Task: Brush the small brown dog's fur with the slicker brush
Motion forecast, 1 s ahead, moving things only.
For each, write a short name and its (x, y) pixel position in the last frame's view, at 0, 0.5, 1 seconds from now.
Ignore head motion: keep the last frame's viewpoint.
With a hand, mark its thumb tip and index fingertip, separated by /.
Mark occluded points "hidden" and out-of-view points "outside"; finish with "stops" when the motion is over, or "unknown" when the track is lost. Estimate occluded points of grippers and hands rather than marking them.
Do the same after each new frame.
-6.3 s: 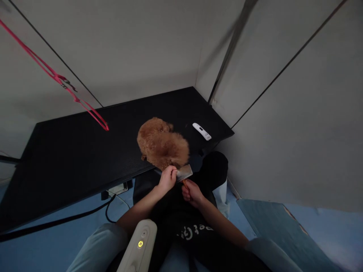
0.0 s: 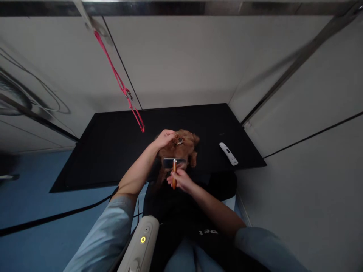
slicker brush with wooden handle: (175, 167) (172, 171) (169, 183)
left hand: (178, 137)/(176, 141) (178, 139)/(175, 143) (180, 143)/(179, 148)

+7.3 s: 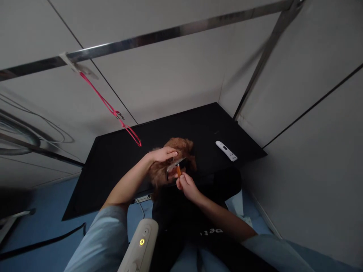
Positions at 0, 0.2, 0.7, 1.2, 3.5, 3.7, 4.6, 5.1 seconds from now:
slicker brush with wooden handle: (178, 168) (172, 185) (173, 190) (176, 174) (182, 161) (189, 158) (166, 196) (174, 168)
left hand: (179, 155)/(172, 159) (179, 155)/(172, 160) (181, 156)/(175, 162) (181, 152)/(176, 160) (179, 149)/(177, 155) (178, 153)/(173, 158) (179, 153)/(174, 161) (177, 150)/(172, 158)
right hand: (176, 183)/(174, 186) (171, 187)/(172, 190) (174, 188)/(174, 191) (174, 185)/(175, 187) (187, 167)/(186, 169) (190, 163)/(189, 167) (168, 197)/(169, 199) (172, 182)/(173, 182)

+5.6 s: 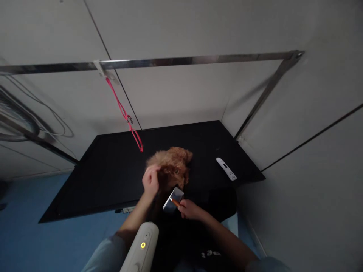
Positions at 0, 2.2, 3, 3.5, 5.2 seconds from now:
slicker brush with wooden handle: (174, 201) (172, 177) (180, 174) (176, 192) (173, 161)
small brown dog: (170, 167) (168, 167) (168, 163) (171, 159) (173, 148)
left hand: (157, 170)/(162, 170) (168, 175)/(174, 172) (168, 174)/(170, 171) (165, 164)/(164, 158) (166, 135)/(166, 137)
right hand: (178, 206)/(180, 208) (174, 169)/(173, 164) (190, 170)/(191, 167) (181, 195)/(178, 200) (170, 173)/(167, 172)

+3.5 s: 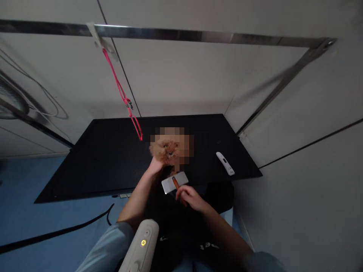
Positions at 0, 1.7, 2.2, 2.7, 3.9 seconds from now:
slicker brush with wooden handle: (175, 183) (174, 152) (170, 151) (173, 154) (170, 147)
small brown dog: (171, 150) (175, 138) (174, 139) (175, 141) (174, 142)
left hand: (165, 155)/(164, 149) (169, 124)/(167, 126) (168, 123)/(166, 126) (167, 125)/(167, 128) (166, 127)/(166, 130)
right hand: (180, 186)/(176, 190) (169, 164)/(166, 163) (168, 161)/(164, 160) (169, 165)/(164, 164) (170, 166)/(165, 164)

